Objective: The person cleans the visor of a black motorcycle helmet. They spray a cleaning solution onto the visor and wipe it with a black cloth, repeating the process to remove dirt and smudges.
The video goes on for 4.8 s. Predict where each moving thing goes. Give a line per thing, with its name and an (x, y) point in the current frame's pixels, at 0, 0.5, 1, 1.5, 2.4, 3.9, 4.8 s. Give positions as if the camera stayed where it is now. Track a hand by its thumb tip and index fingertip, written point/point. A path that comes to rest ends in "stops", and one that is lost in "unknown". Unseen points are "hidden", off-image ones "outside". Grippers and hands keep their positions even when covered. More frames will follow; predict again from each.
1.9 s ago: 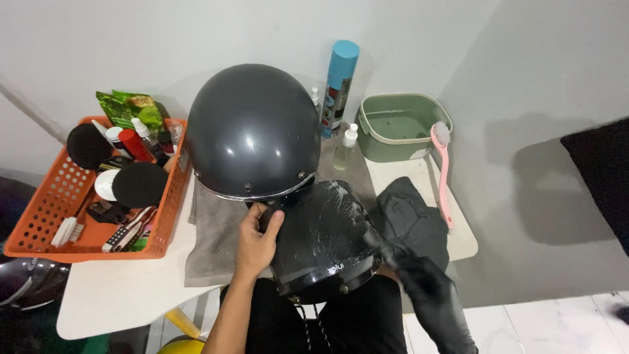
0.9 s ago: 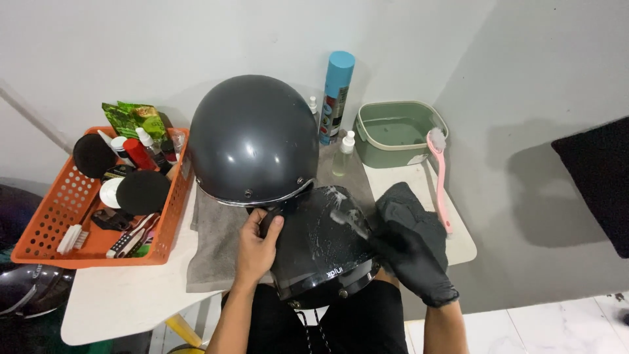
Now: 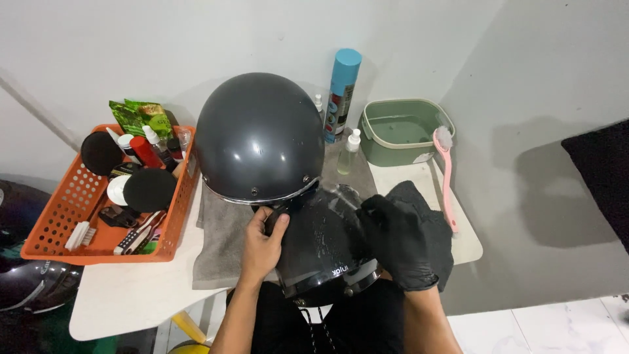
small toothbrush: (350, 203) (341, 207) (376, 225) (393, 247) (394, 266) (373, 208) (381, 214)
right hand: (350, 218)/(359, 201) (350, 233)/(352, 217) (394, 248)/(387, 252) (402, 267)/(400, 261) (408, 288)/(406, 289) (381, 214)/(383, 209) (386, 229)/(385, 221)

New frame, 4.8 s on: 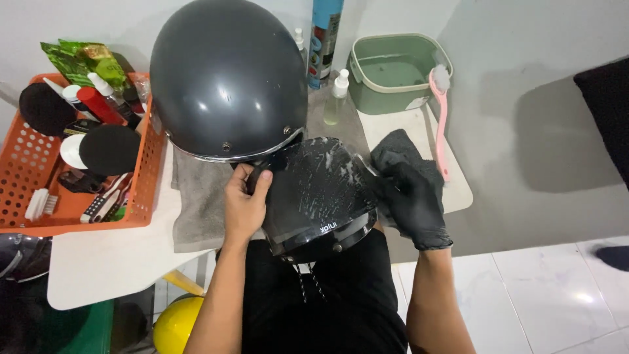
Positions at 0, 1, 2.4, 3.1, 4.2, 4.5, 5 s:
small toothbrush: (371, 168) (360, 170) (359, 163) stops
right hand: (376, 183)/(375, 175) (364, 195)/(367, 182) (368, 168)/(369, 161) stops

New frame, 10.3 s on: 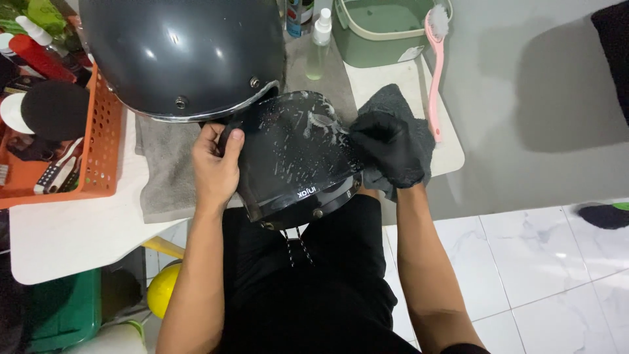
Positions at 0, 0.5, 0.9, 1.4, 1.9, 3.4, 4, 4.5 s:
small toothbrush: (341, 131) (344, 133) (340, 128) (342, 128) (341, 130) (361, 153) (353, 181) (353, 170)
right hand: (346, 128)/(352, 120) (349, 132)/(351, 123) (347, 131)/(351, 120) (349, 128)/(353, 118) (347, 129)/(351, 119) (374, 170)/(379, 154) (373, 179)/(373, 169) (365, 180)/(366, 169)

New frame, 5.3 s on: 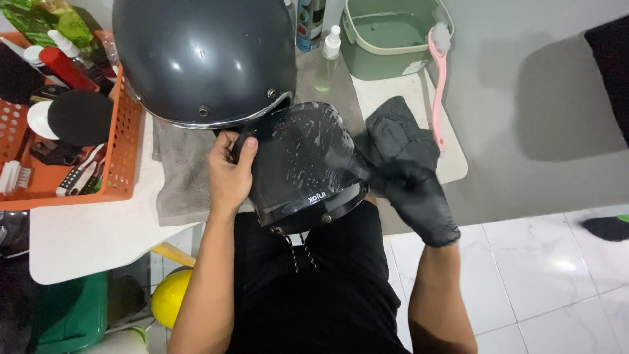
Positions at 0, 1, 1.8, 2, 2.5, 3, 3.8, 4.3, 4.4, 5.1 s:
small toothbrush: (359, 168) (349, 143) (354, 146) (362, 135) (354, 141) (353, 141) (350, 131) (356, 127) (350, 141) (346, 141)
right hand: (367, 178)/(372, 169) (358, 142)/(369, 126) (365, 153)/(372, 141) (369, 146)/(376, 135) (364, 151)/(373, 139) (363, 147)/(372, 140) (359, 144)/(364, 130) (362, 138)/(368, 134) (357, 137)/(362, 132) (356, 141)/(362, 130)

